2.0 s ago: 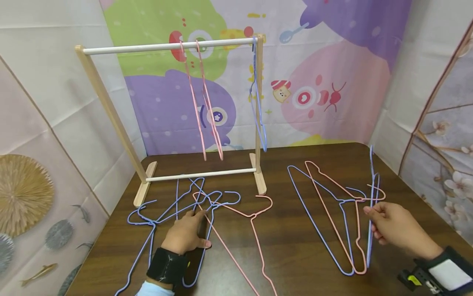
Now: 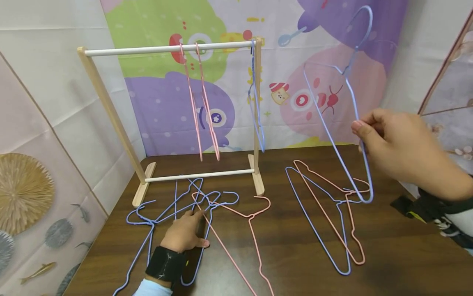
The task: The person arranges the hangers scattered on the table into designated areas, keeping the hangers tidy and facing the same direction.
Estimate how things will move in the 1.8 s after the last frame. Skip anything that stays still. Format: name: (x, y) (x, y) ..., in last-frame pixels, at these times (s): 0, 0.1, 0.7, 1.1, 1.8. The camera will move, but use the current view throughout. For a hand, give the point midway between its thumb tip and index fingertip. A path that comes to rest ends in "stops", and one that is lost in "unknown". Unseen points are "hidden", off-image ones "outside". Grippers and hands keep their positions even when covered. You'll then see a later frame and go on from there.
blue wire hanger: (342, 115) (336, 103) (297, 85) (285, 101) (232, 96)
right hand: (347, 132) (344, 123) (307, 107) (296, 122) (243, 103)

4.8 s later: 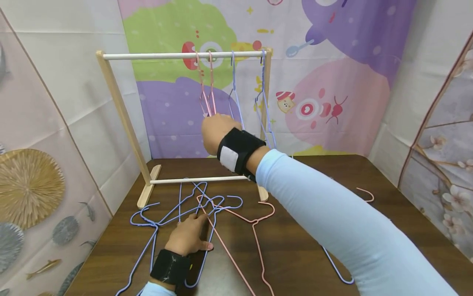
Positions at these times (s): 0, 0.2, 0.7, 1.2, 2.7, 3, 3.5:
pair of pink hangers: (208, 103) (205, 102) (197, 104) (175, 104) (155, 110) (156, 108) (158, 112)
right hand: (210, 139) (211, 142) (199, 143) (172, 143) (152, 153) (154, 150) (193, 117)

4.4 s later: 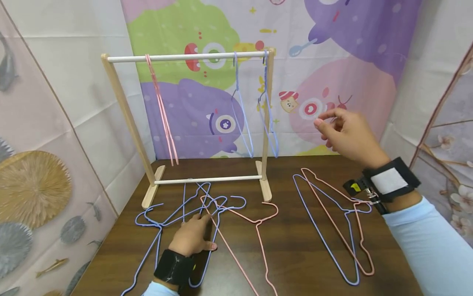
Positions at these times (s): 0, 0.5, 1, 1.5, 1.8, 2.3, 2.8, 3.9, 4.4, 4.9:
pink wire hanger: (340, 210) (340, 210) (340, 210) (340, 210) (342, 208) (345, 201) (350, 192) (359, 163) (373, 114) (377, 82)
left hand: (213, 227) (213, 225) (215, 223) (236, 230) stops
right hand: (309, 124) (328, 162) (344, 205) (349, 223) (353, 230) (360, 223) (362, 205) (370, 171) (393, 130) (399, 102)

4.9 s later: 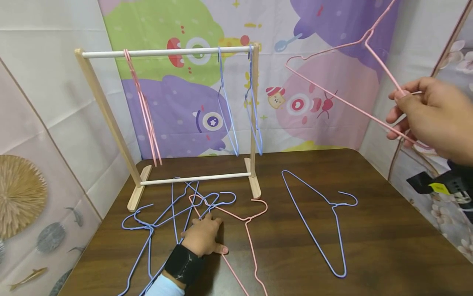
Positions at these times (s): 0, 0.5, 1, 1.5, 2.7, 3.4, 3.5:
pink wire hanger: (358, 78) (346, 44) hidden hidden (197, 88) (182, 99) (183, 100)
right hand: (379, 97) (377, 72) unknown

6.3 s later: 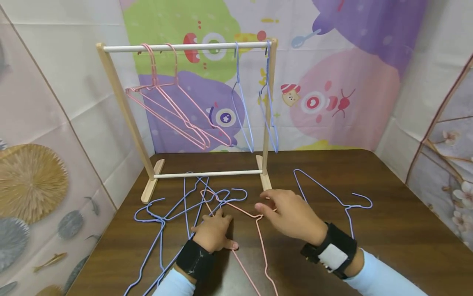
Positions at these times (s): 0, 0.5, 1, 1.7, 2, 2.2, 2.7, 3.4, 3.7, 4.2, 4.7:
blue wire hanger: (330, 210) (330, 210) (330, 210) (331, 213) (329, 208) (327, 208) (331, 197) (330, 173) (346, 153) (365, 95) (366, 55)
left hand: (233, 228) (234, 227) (234, 227) (234, 227) (234, 227) (234, 227) (234, 227) (234, 227) (234, 222) (202, 217) (199, 222)
right hand: (254, 200) (328, 214) (346, 232) (349, 242) (349, 236) (352, 232) (350, 215) (345, 187) (357, 168) (387, 121) (401, 88)

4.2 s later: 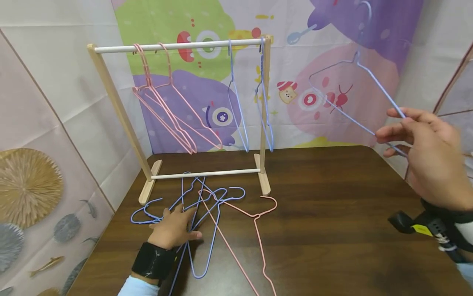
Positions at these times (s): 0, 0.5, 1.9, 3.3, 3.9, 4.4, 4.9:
blue wire hanger: (355, 92) (351, 51) (247, 87) (213, 85) (204, 98) (205, 104) (205, 105)
right hand: (382, 117) (395, 83) (291, 100) (222, 94) (212, 120) (207, 133) (208, 169)

